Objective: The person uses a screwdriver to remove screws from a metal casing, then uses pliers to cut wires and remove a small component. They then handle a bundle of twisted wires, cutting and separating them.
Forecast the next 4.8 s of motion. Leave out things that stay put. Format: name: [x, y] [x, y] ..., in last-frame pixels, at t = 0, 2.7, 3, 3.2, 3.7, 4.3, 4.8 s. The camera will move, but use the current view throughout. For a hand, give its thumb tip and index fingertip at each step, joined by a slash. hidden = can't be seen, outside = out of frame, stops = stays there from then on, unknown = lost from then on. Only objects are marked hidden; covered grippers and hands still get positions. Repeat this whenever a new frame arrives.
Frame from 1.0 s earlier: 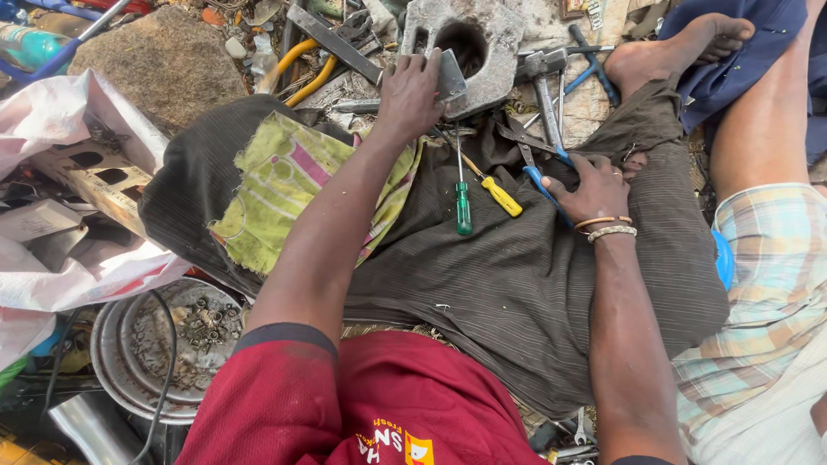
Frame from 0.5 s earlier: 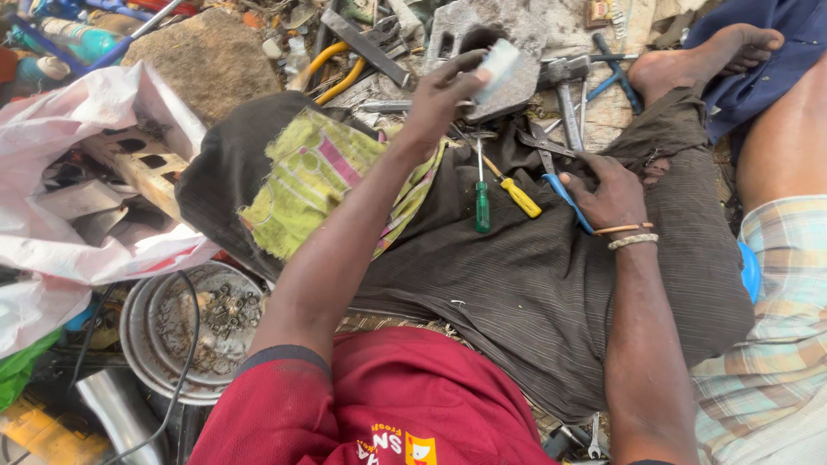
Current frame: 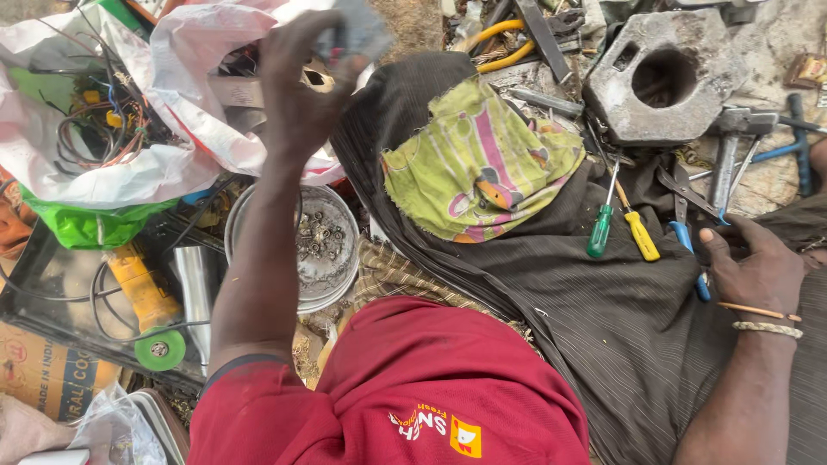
small grey metal casing: [355, 32] [266, 132] stops
bundle of twisted beige wires: hidden hidden outside [622, 6] outside outside outside
right hand: [707, 238]/[731, 225] [673, 238]/[689, 220] [680, 229]/[698, 217] [722, 213]/[742, 204] outside outside [820, 62]/[800, 54]

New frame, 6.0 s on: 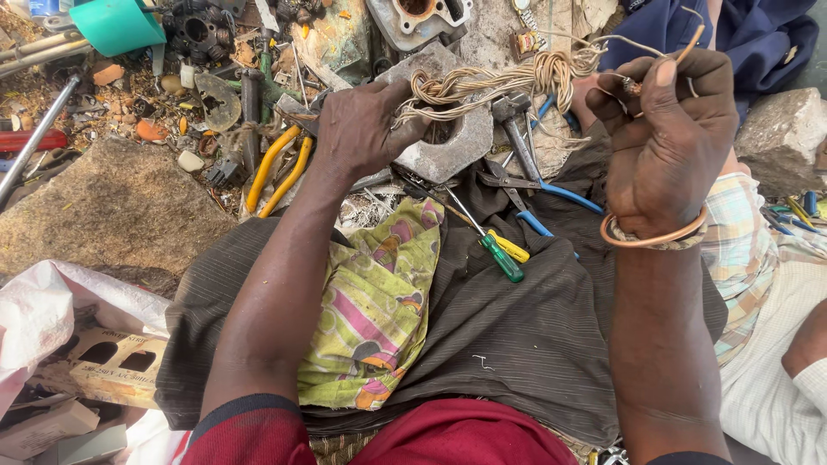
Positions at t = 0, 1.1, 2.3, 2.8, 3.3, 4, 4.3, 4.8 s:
blue-handled metal snips: [530, 201] [530, 201] [530, 201] [529, 197] [546, 177] [465, 205] [464, 194] [467, 199]
bundle of twisted beige wires: [498, 81] [508, 136] [433, 113] [441, 96] [447, 97] [462, 105] stops
small component with orange lead: [636, 85] [718, 133] [413, 75] [412, 82] [421, 88] [436, 99] stops
left hand: [433, 120]/[410, 92] [436, 142]/[419, 124] [437, 84]/[436, 79] [409, 70]/[425, 77] [412, 81]/[413, 76] [427, 95]/[415, 93] stops
right hand: [668, 58]/[667, 63] [721, 140]/[714, 151] [518, 204]/[566, 143] [531, 230]/[543, 180] [565, 215]/[586, 162] [451, 230]/[445, 202] [451, 219]/[449, 182] [452, 222]/[452, 186]

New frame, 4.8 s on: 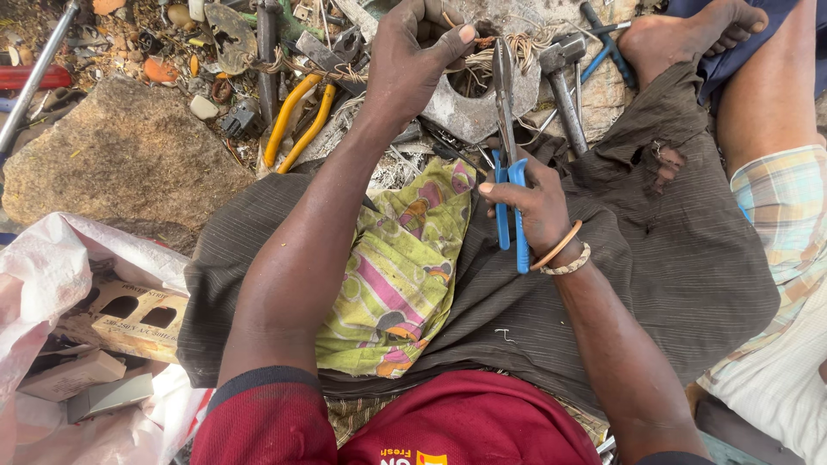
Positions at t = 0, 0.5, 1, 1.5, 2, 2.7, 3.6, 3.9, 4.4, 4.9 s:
blue-handled metal snips: [508, 164] [504, 156] [495, 167] [502, 209] [629, 188] [572, 149] [589, 131] stops
bundle of twisted beige wires: [517, 49] [514, 51] [506, 63] [469, 89] [469, 89] [455, 87] [676, 181] [683, 193] [656, 255] [709, 249]
small component with orange lead: [482, 40] [480, 40] [480, 43] [422, 20] hidden hidden hidden hidden hidden hidden
left hand: [469, 30]/[458, 31] [470, 37]/[456, 36] [462, 26]/[466, 17] outside [37, 417]/outside [397, 72]/[416, 60] [619, 214]/[642, 163] [647, 140]/[645, 122] [598, 126]/[586, 137] [567, 114]/[572, 121]
right hand: [487, 189]/[487, 147] [482, 179]/[483, 142] [474, 195]/[476, 151] [483, 233]/[485, 182] [612, 209]/[602, 167] [585, 184]/[590, 168] [653, 209]/[669, 168] [646, 219]/[663, 149] [796, 227]/[726, 203] outside

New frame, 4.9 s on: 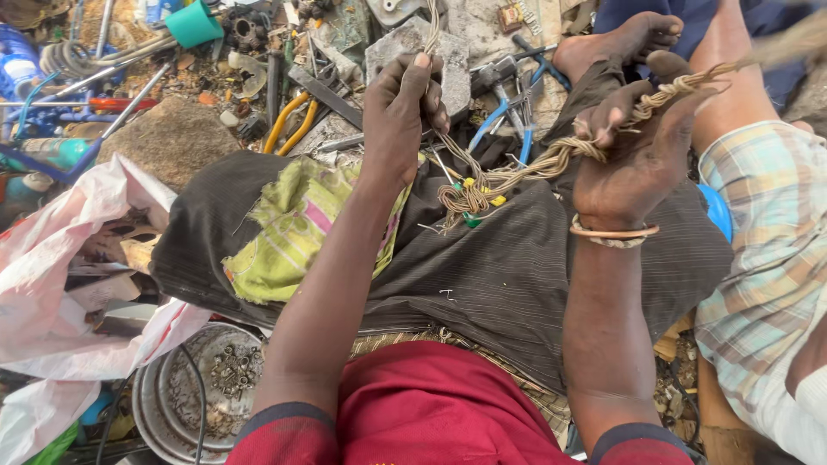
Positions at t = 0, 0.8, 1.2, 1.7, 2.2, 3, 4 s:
bundle of twisted beige wires: [562, 152] [536, 154] [537, 144] [551, 137] [570, 134] [651, 119] [582, 124]
left hand: [423, 60]/[440, 72] [437, 106]/[460, 116] [417, 146]/[390, 125] [451, 185]/[450, 151] [380, 101]/[372, 94] [417, 198]/[417, 197] outside
right hand: [701, 110]/[651, 84] [633, 104]/[605, 96] [632, 101]/[611, 99] [666, 106]/[638, 107] [674, 102]/[650, 94] [734, 105]/[711, 88] [682, 86]/[658, 85]

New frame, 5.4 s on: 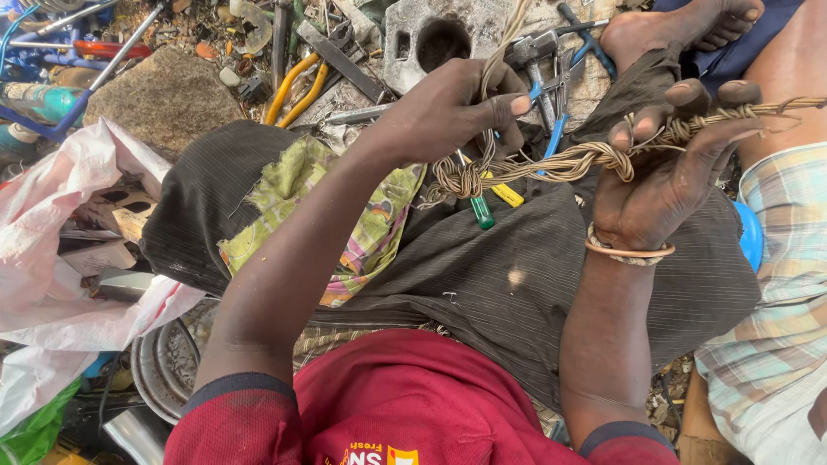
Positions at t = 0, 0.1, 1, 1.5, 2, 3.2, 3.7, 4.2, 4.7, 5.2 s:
bundle of twisted beige wires: [588, 158] [592, 149] [576, 152] [559, 143] [542, 141] [333, 113] [368, 114] [371, 108] [404, 121] [432, 106]
left hand: [531, 104]/[518, 108] [528, 96]/[514, 109] [479, 148]/[492, 119] [547, 198]/[550, 103] [539, 178]/[523, 123] [265, 23]/[309, 53] [297, 12]/[348, 51] [287, 21]/[323, 40] [304, 34]/[345, 39] [477, 258]/[478, 242]
right hand: [743, 134]/[717, 108] [740, 136]/[716, 94] [750, 147]/[681, 132] [671, 114]/[622, 126] [740, 112]/[669, 86] [529, 132]/[536, 125] [534, 123]/[528, 126] [475, 180]/[516, 90] [451, 163]/[479, 111] [490, 136]/[493, 105]

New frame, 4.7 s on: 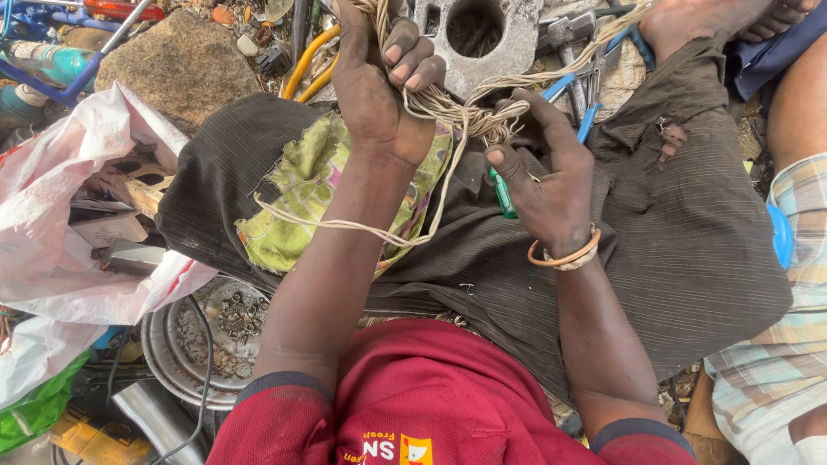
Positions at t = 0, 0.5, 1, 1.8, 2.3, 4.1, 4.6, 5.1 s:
bundle of twisted beige wires: [439, 103] [469, 89] [489, 113] [490, 135] [503, 64] hidden outside outside
yellow-handled pliers: [318, 58] [318, 58] [318, 58] [318, 58] [318, 58] [338, 43] [379, 55] [511, 84]
left hand: [340, 3]/[385, 11] [509, 251]/[510, 234] [443, 102]/[523, 21] [478, 108]/[491, 69] [458, 66]/[448, 60] unknown
right hand: [487, 151]/[519, 97] [530, 124]/[533, 92] [543, 138]/[541, 115] [532, 143]/[531, 111] [605, 108]/[634, 69] [306, 95]/[337, 72] [404, 123]/[411, 82] [478, 106]/[491, 97]

